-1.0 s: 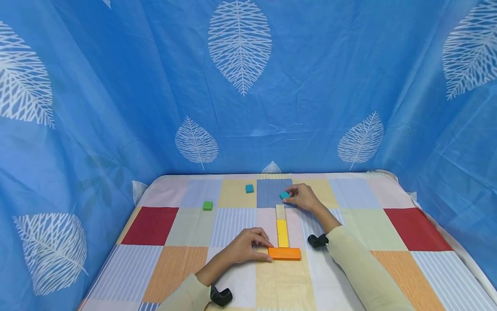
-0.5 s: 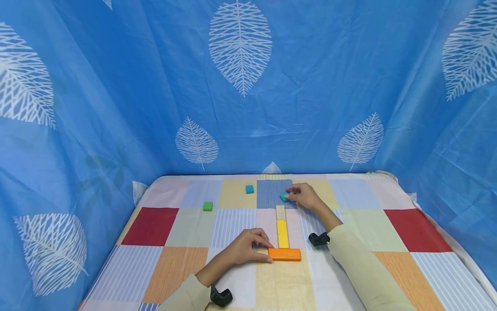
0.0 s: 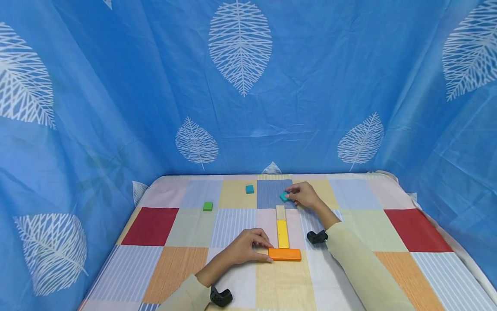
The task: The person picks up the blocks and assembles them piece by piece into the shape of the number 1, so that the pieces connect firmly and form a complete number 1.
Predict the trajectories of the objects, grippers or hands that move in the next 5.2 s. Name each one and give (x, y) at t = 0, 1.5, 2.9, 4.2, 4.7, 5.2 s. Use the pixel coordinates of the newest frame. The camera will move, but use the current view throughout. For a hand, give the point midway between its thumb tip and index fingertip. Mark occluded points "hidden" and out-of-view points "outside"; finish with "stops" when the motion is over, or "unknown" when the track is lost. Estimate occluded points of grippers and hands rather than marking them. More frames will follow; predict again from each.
left hand: (275, 257) (274, 257) (276, 250) (261, 201) (256, 185) (253, 186)

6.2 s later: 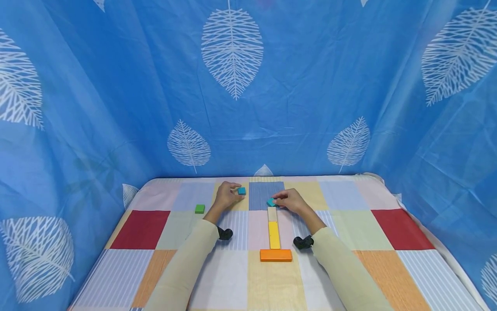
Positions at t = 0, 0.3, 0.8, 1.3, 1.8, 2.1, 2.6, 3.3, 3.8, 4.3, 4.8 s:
teal square block: (241, 191) (241, 191) (242, 191) (242, 191) (242, 191) (243, 192) (245, 194) (253, 198) (257, 200) (259, 202) (261, 203)
left hand: (243, 192) (243, 193) (243, 193) (243, 194) (244, 194) (245, 194) (248, 196) (255, 199) (260, 202) (262, 203) (263, 205)

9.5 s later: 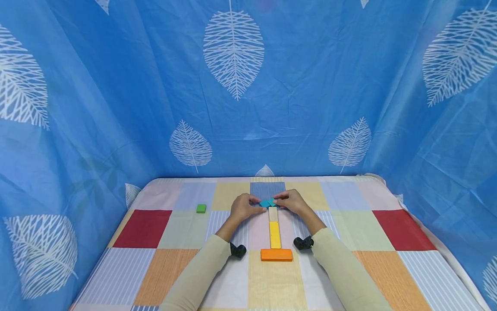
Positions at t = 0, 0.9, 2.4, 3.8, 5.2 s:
left hand: (265, 206) (265, 206) (250, 198) (226, 205) (201, 208)

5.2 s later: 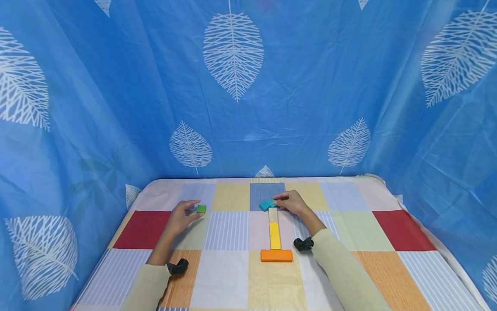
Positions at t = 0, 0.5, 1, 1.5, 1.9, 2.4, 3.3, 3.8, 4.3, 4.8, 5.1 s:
green square block: (201, 209) (201, 209) (203, 211) (203, 211) (205, 208) (213, 207) (231, 207) (244, 210) (251, 210) (256, 210) (257, 210)
left hand: (201, 208) (201, 210) (201, 214) (200, 213) (203, 210) (212, 210) (231, 210) (243, 213) (251, 212) (256, 212) (257, 213)

